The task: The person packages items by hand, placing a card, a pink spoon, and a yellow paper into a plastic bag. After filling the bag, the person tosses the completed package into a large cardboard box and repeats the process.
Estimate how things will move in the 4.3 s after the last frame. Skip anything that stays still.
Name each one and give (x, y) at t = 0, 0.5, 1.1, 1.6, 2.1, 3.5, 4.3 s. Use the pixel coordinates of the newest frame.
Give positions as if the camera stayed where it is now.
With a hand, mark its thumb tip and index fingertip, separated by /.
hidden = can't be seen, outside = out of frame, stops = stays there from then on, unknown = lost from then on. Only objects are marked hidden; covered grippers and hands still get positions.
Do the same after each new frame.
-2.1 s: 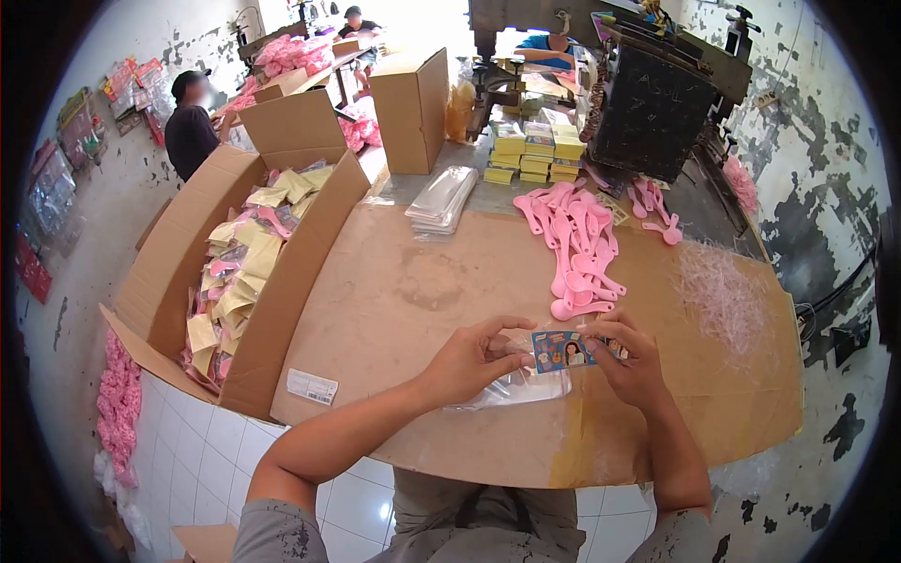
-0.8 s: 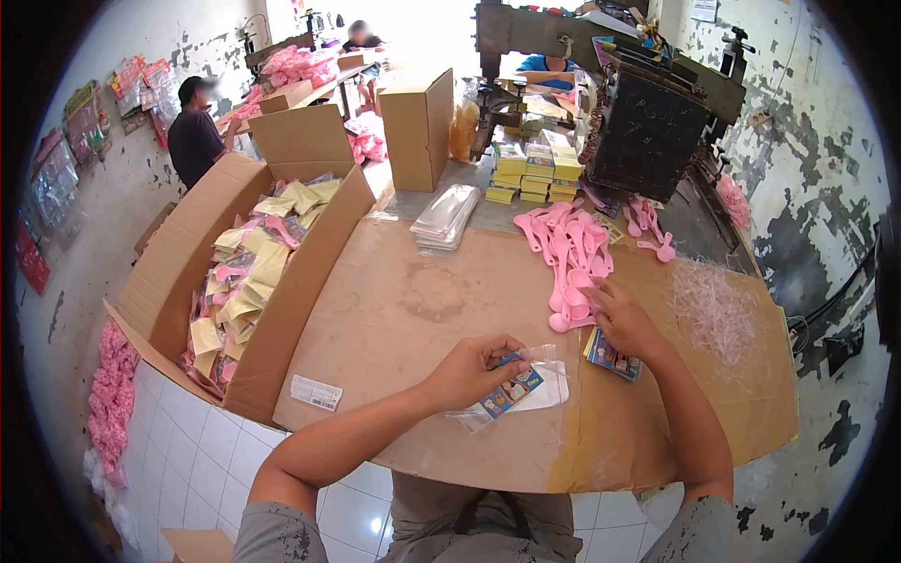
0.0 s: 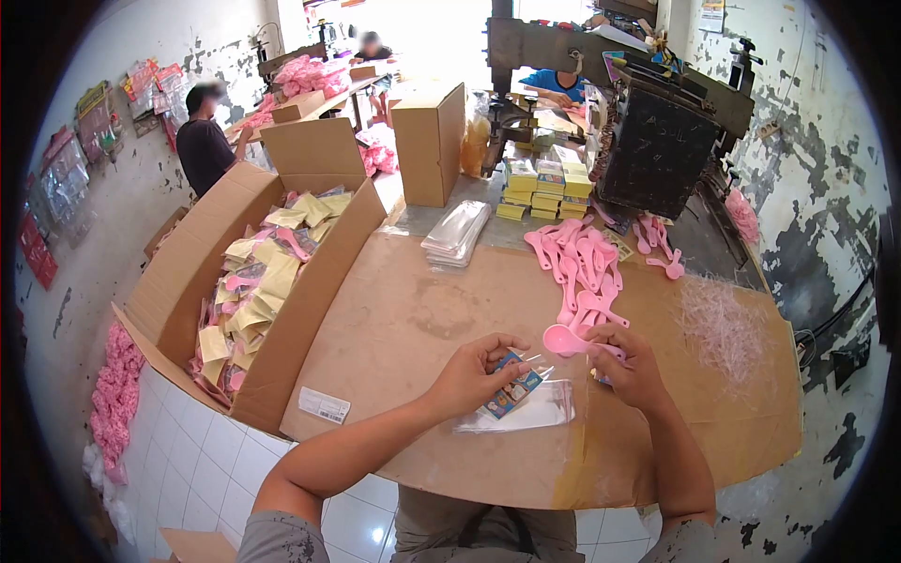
blue printed card with yellow back: (511, 387) (513, 402) (517, 420) (528, 409) (522, 419) (523, 396) (542, 391)
clear plastic bag: (507, 390) (514, 398) (523, 405) (535, 402) (528, 409) (523, 398) (542, 389)
pink plastic spoon: (577, 343) (569, 381) (520, 410) hidden hidden (524, 426) hidden
left hand: (523, 367)/(528, 349) (531, 383)/(538, 371) (535, 391)/(549, 384) (540, 420)/(562, 377) (532, 383)/(540, 356) (524, 365)/(528, 353) (522, 370)/(528, 359)
right hand: (591, 359)/(581, 342) (580, 382)/(570, 369) (603, 374)/(559, 350) (581, 376)/(576, 373) (551, 364)/(551, 350) (545, 384)/(538, 362) (565, 368)/(559, 362)

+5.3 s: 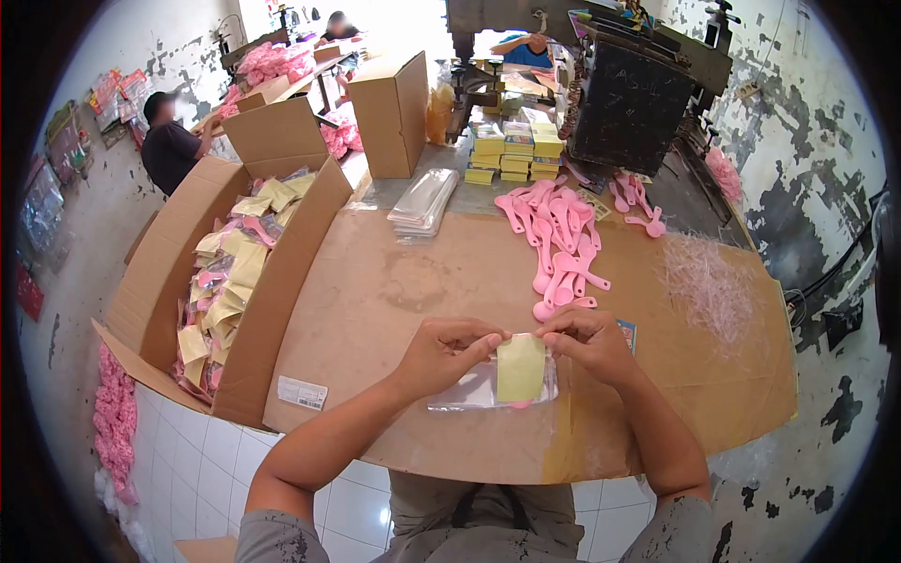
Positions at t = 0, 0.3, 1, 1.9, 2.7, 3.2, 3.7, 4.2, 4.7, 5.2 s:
blue printed card with yellow back: (520, 369) (518, 366) (383, 222) hidden hidden hidden hidden hidden hidden hidden
clear plastic bag: (520, 369) (518, 368) (386, 223) hidden hidden hidden hidden hidden hidden hidden
pink plastic spoon: (521, 404) (518, 403) (432, 223) hidden hidden hidden hidden hidden hidden hidden
blue printed card with yellow back: (625, 335) (625, 335) (625, 335) (607, 328) (557, 343) (540, 363) (497, 375) (487, 364) (488, 381) (480, 394)
clear plastic bag: hidden hidden (487, 383) (497, 371) (486, 365) (502, 378) (493, 377) (487, 362) (495, 380) (492, 383)
pink plastic spoon: hidden hidden (558, 308) (558, 308) (558, 308) (558, 308) (558, 308) (555, 301) (532, 344) (525, 351)
left hand: (497, 346)/(503, 335) (498, 341)/(503, 330) (400, 258)/(405, 238) (503, 361)/(500, 347) (499, 343)/(502, 320) (518, 375)/(526, 343) (509, 353)/(518, 333) (502, 343)/(507, 320) (507, 360)/(516, 341) (511, 365)/(520, 348)
right hand: (548, 340)/(540, 333) (545, 342)/(539, 325) (580, 316)/(576, 296) (619, 318)/(621, 306) (565, 336)/(561, 323) (547, 350)/(545, 325) (576, 301)/(570, 291) (586, 305)/(575, 293) (556, 330)/(539, 316) (548, 324)/(525, 312)

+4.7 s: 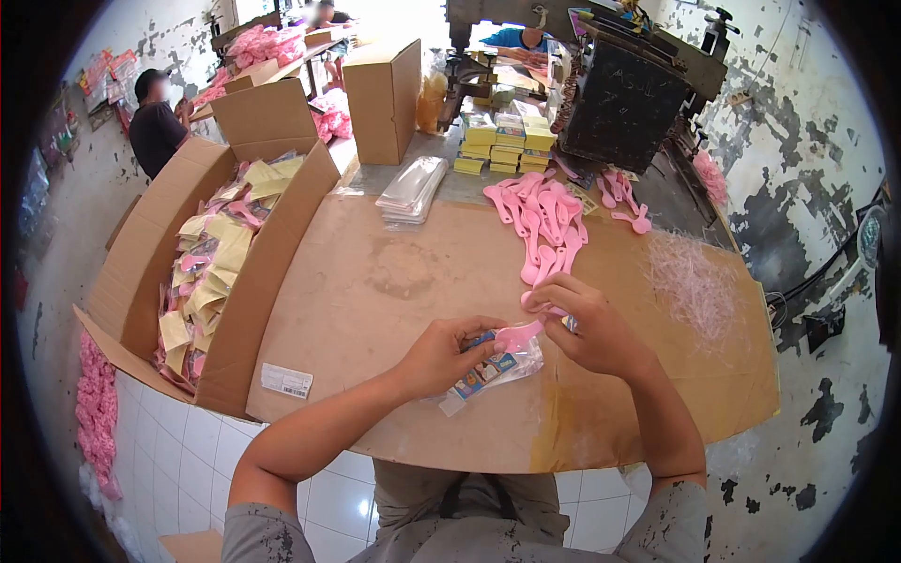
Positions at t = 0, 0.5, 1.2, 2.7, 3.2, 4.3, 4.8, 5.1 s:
blue printed card with yellow back: (481, 367) (476, 379) (463, 395) (482, 384) (492, 371) (508, 360) stops
clear plastic bag: (486, 367) (484, 370) (477, 381) (482, 376) (490, 368) (508, 357) stops
pink plastic spoon: (522, 332) (516, 339) (473, 376) hidden hidden hidden hidden hidden
left hand: (497, 348)/(505, 329) (502, 353)/(509, 336) (491, 356)/(516, 340) (489, 348)/(490, 309) (488, 328)/(498, 307) (496, 332)/(501, 320) stops
right hand: (548, 318)/(532, 305) (541, 312)/(519, 299) (533, 346)/(514, 335) (497, 324)/(497, 304) (662, 273)/(657, 272) (524, 345)/(515, 321) (533, 335)/(528, 325) (533, 331)/(528, 324)

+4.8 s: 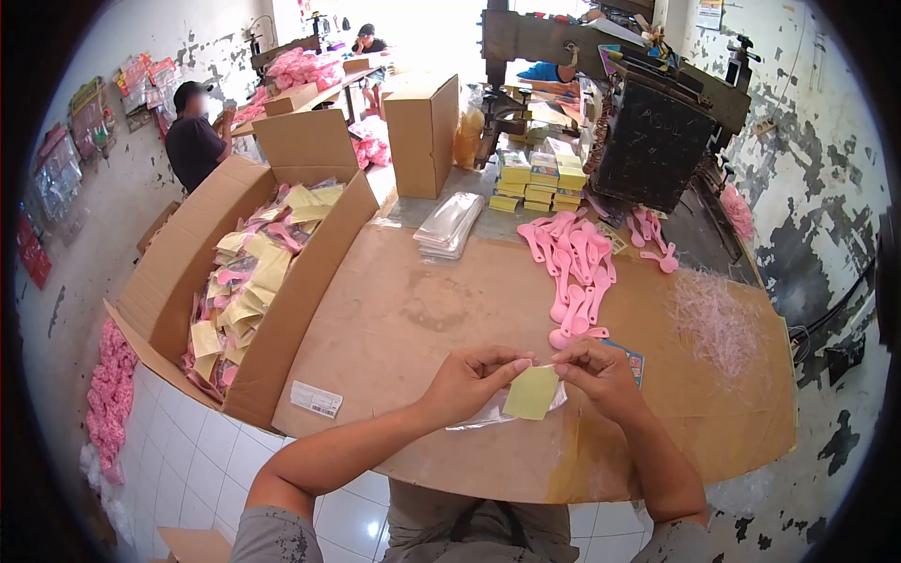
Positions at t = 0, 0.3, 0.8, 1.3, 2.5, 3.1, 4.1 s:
left hand: (522, 365)/(532, 358) (519, 364)/(528, 353) (511, 358)/(527, 355) (519, 366)/(531, 355) (518, 359)/(517, 318) (524, 392)/(530, 341) (520, 383)/(534, 354)
right hand: (559, 371)/(554, 362) (559, 368)/(554, 361) (567, 367)/(559, 359) (560, 370)/(560, 357) (562, 376)/(558, 369) (575, 367)/(580, 361) (546, 399)/(545, 394)

